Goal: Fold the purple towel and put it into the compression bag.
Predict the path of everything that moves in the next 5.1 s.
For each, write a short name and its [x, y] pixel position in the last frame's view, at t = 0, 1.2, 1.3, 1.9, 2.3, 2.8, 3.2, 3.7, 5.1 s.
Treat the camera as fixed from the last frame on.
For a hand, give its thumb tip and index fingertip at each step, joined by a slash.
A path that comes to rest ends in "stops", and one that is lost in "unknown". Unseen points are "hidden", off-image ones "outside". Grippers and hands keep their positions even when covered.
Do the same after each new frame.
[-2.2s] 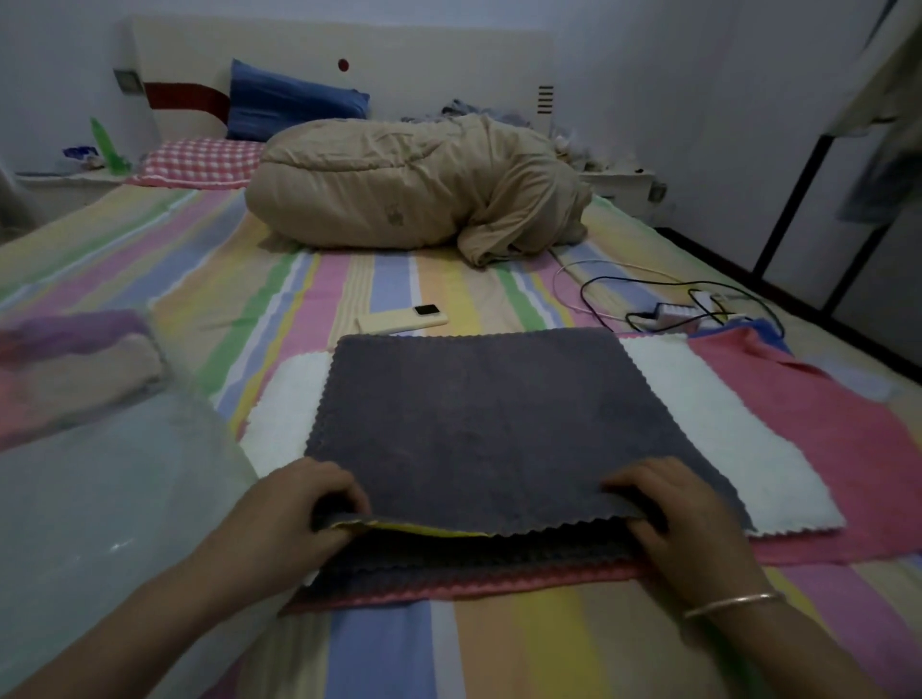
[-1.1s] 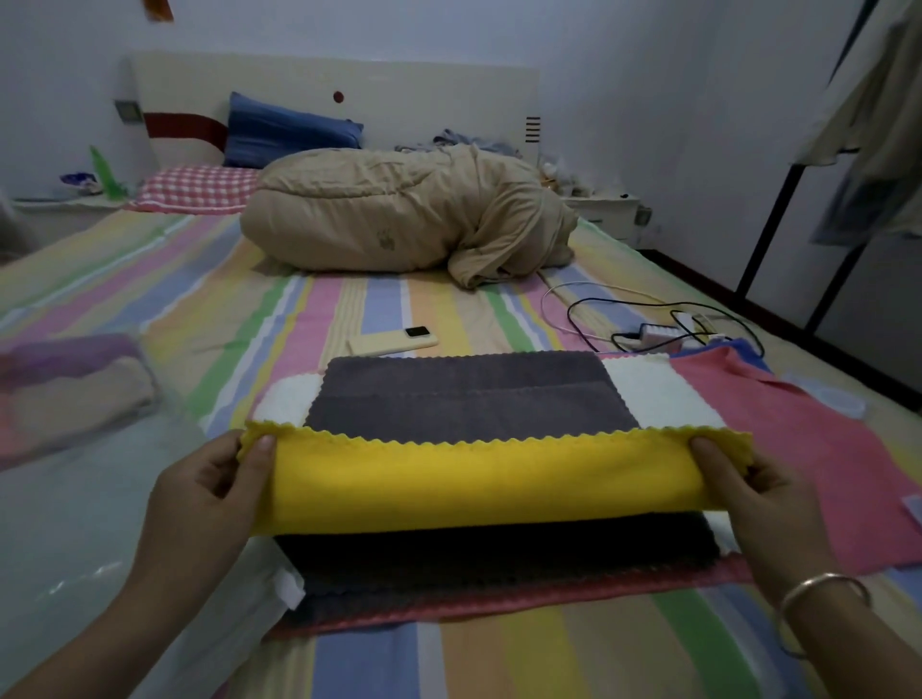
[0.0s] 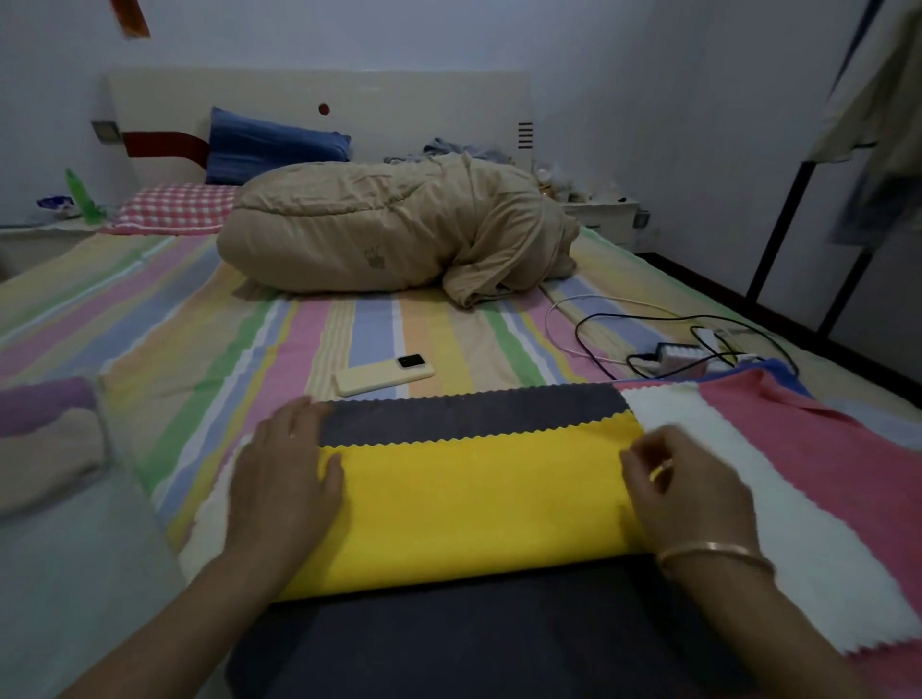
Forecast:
yellow towel with grey backing: [475, 507] [395, 505] [392, 507] [375, 510] [422, 506] [475, 528] [424, 536] [411, 522] [271, 633]
left hand: [331, 459]/[326, 418] [328, 472]/[314, 468] [344, 485]/[341, 474] [300, 494]/[319, 454] [359, 472]/[367, 414] [511, 543]/[488, 463] [350, 464]/[371, 451] [385, 499]/[352, 459] outside
right hand: [621, 456]/[631, 461] [357, 573]/[329, 548] [356, 569]/[326, 538] [451, 498]/[487, 478] [485, 487]/[503, 451] [543, 523]/[518, 460] [432, 544]/[483, 435] [377, 628]/[400, 552] [263, 629]/[269, 599]

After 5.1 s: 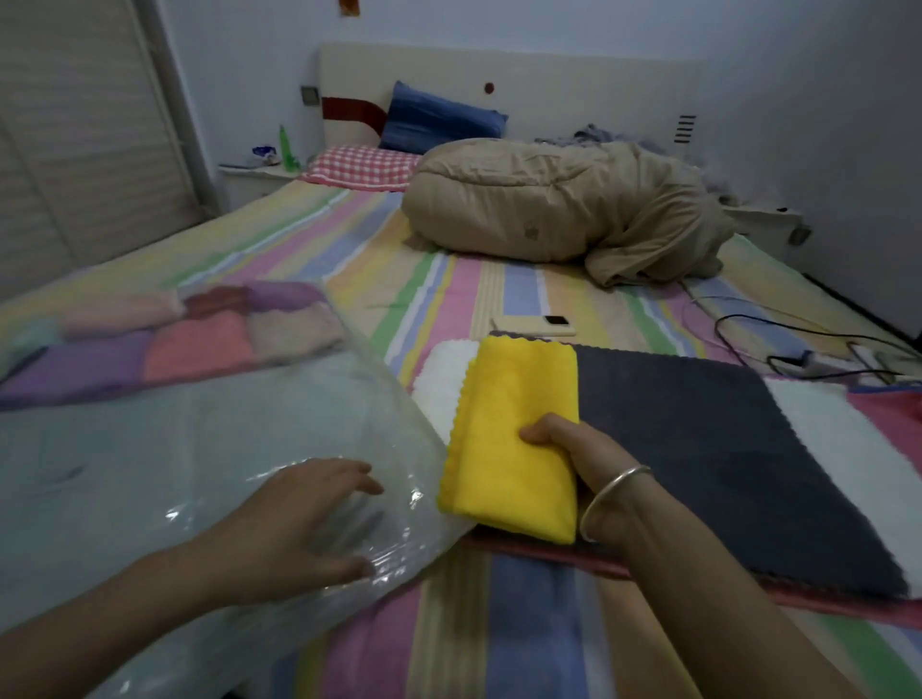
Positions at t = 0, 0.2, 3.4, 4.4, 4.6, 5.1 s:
yellow towel with grey backing: [514, 437] [420, 492] hidden [252, 299] [248, 303] [236, 298]
clear plastic compression bag: [187, 468] [187, 468] [236, 375] [264, 392] [265, 396] [255, 416]
left hand: [381, 571]/[383, 492] [259, 689]/[305, 544] [86, 370]/[63, 347] [86, 372]/[65, 349] [88, 375]/[64, 350] [105, 378]/[72, 370]
right hand: [514, 431]/[512, 419] [421, 492]/[416, 470] unknown

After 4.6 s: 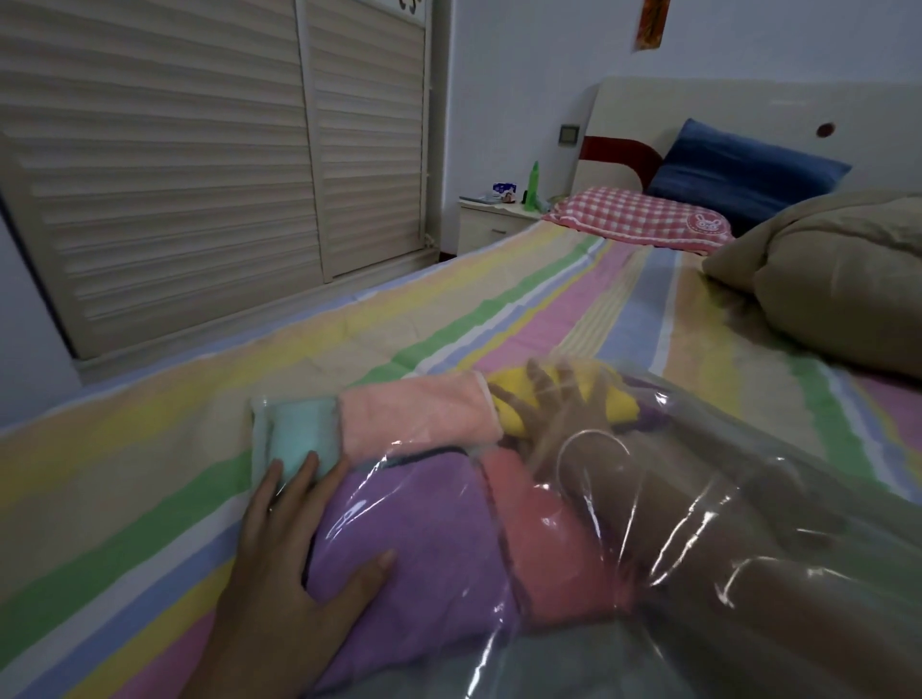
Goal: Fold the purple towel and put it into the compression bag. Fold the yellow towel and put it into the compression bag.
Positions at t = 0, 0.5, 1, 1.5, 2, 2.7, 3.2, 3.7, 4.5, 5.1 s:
clear plastic compression bag: [576, 584] [545, 606] outside [521, 668] [613, 651] stops
left hand: [391, 566]/[346, 460] [399, 547]/[338, 480] unknown
right hand: [506, 443]/[505, 379] [634, 576]/[641, 470] unknown

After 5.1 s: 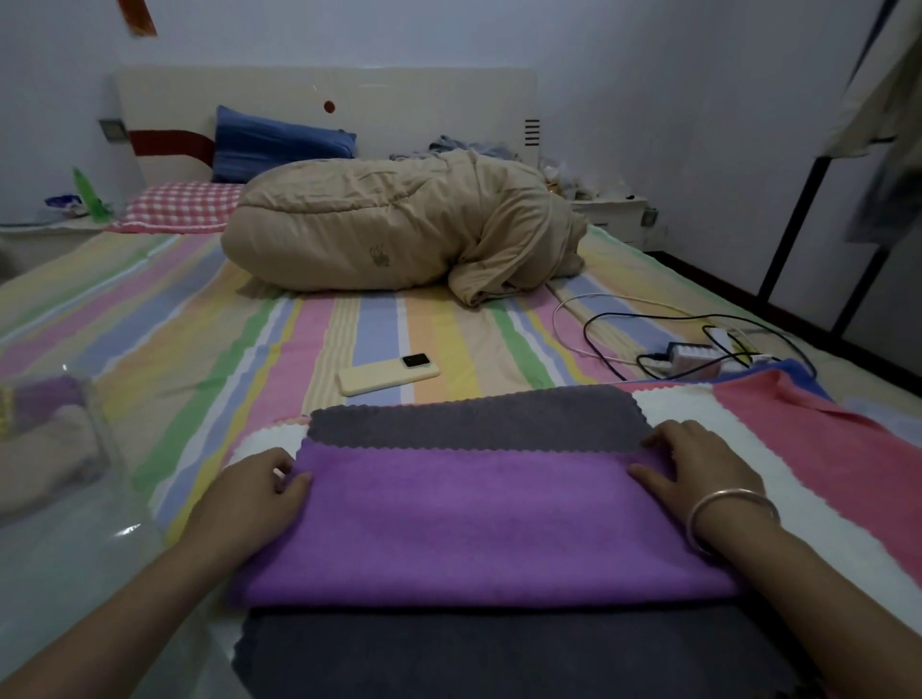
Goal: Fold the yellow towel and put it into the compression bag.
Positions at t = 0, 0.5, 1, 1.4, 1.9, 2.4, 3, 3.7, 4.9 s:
purple towel with grey backing: [483, 523] [493, 524] [426, 521] [401, 514] [408, 514] [476, 511] [418, 526] [410, 541] outside
clear plastic compression bag: [72, 555] [72, 555] [72, 555] [72, 555] [72, 555] [72, 555] [72, 555] [72, 555] outside
left hand: [309, 471]/[293, 479] [534, 543]/[517, 458] [338, 448]/[375, 476] [345, 492]/[328, 470] [331, 485]/[331, 427] [492, 553]/[469, 504] [345, 481]/[355, 428] [345, 590]/[338, 457] outside
right hand: [627, 461]/[644, 442] [646, 474]/[698, 507] [380, 417]/[405, 450] [405, 521]/[444, 455] [453, 521]/[472, 470] [542, 510]/[520, 454] [389, 646]/[373, 555] [372, 553]/[415, 517] outside

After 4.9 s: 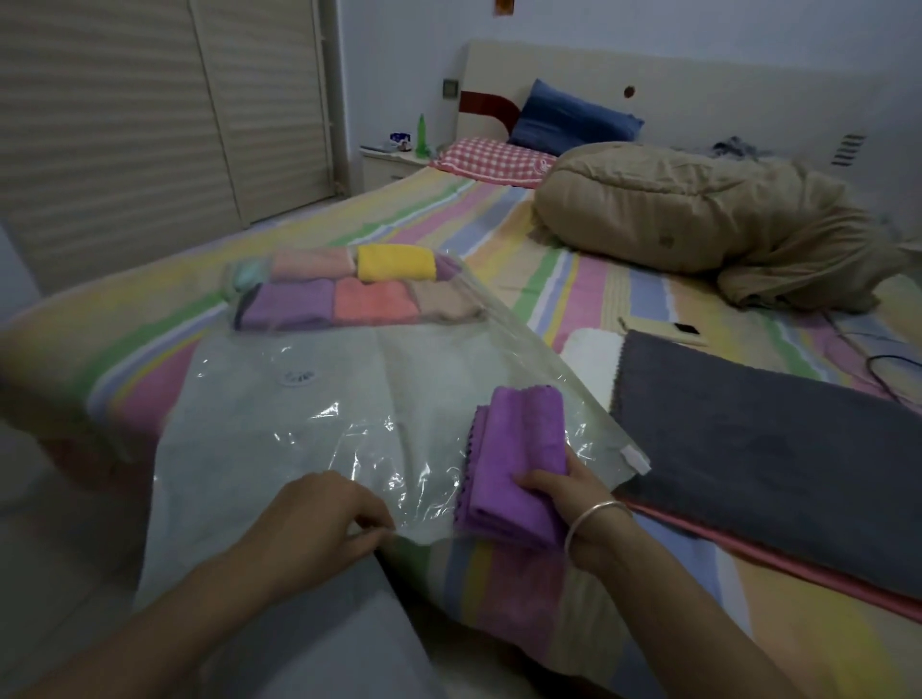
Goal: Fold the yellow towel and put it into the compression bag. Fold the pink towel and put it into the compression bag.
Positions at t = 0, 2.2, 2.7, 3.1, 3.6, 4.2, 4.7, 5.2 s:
purple towel with grey backing: [516, 464] [307, 339] [298, 325] [293, 313] [293, 313] hidden hidden hidden
yellow towel with grey backing: [771, 444] [771, 444] [771, 444] [771, 444] [771, 444] [809, 455] [813, 449] [799, 426]
clear plastic compression bag: [360, 411] [395, 338] [389, 339] [418, 340] [423, 379] [431, 380] stops
left hand: [390, 527]/[394, 522] [247, 351]/[258, 320] [258, 348]/[255, 326] [443, 311]/[450, 294] [641, 450]/[657, 421] [756, 508]/[725, 457] [670, 406]/[691, 403] [657, 353]/[673, 364]
right hand: [508, 475]/[519, 438] [320, 301]/[318, 333] [263, 307]/[273, 291] unknown

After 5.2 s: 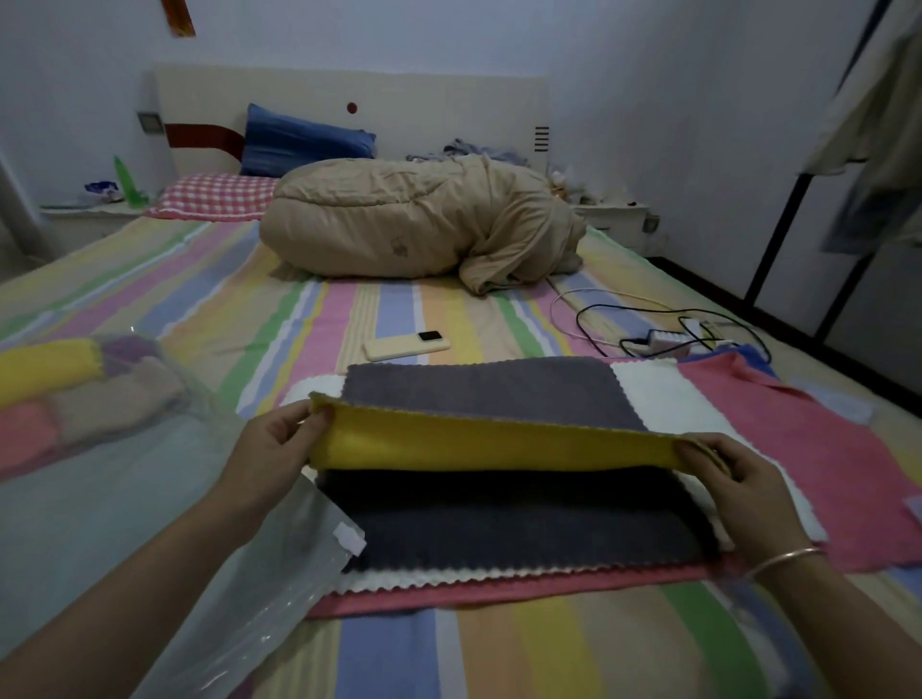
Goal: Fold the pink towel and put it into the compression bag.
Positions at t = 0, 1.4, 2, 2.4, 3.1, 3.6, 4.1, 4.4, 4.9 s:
yellow towel with grey backing: [497, 425] [489, 489] [490, 471] [457, 460] [464, 466] [461, 466] [453, 463] [436, 466] [432, 471]
left hand: [327, 408]/[349, 414] [474, 449]/[458, 399] [470, 469]/[451, 415] [363, 391]/[384, 401] [405, 402]/[391, 416] [379, 408]/[371, 416] [362, 400]/[362, 384] [359, 398]/[348, 382] [367, 425]/[349, 357]
right hand: [680, 450]/[671, 450] [503, 463]/[517, 462] [600, 463]/[623, 433] [364, 498]/[373, 464] [364, 520]/[367, 481] [371, 524]/[366, 482] [389, 487]/[379, 452] [420, 422]/[423, 392] [409, 455]/[438, 413]

